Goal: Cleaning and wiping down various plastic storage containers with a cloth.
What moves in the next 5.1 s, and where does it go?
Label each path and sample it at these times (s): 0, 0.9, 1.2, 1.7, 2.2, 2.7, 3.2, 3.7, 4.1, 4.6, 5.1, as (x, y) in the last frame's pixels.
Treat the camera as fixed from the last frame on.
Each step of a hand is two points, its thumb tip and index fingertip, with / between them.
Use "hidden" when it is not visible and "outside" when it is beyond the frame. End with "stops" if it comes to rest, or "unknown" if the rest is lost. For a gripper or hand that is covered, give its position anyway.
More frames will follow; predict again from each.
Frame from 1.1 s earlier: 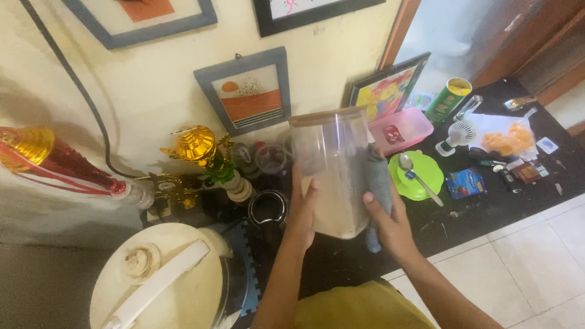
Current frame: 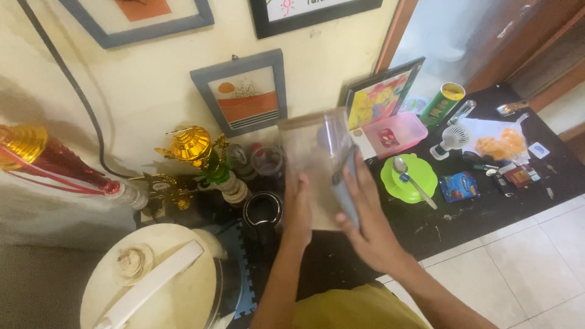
left hand: (300, 171)/(292, 157) (274, 182)/(302, 172) (306, 188)/(319, 183) (278, 172)/(294, 164) (290, 173)/(305, 168) (281, 171)/(298, 170) (318, 181)/(314, 163) (270, 168)/(280, 145) (292, 179)/(305, 172) (338, 192)/(319, 163) (271, 168)/(279, 144)
right hand: (340, 211)/(347, 165) (349, 214)/(346, 171) (343, 197)/(340, 150) (316, 238)/(306, 200) (368, 213)/(379, 165) (338, 220)/(334, 176) (341, 180)/(348, 129) (346, 222)/(346, 182) (359, 214)/(366, 165) (354, 160)/(369, 105) (332, 222)/(340, 180)

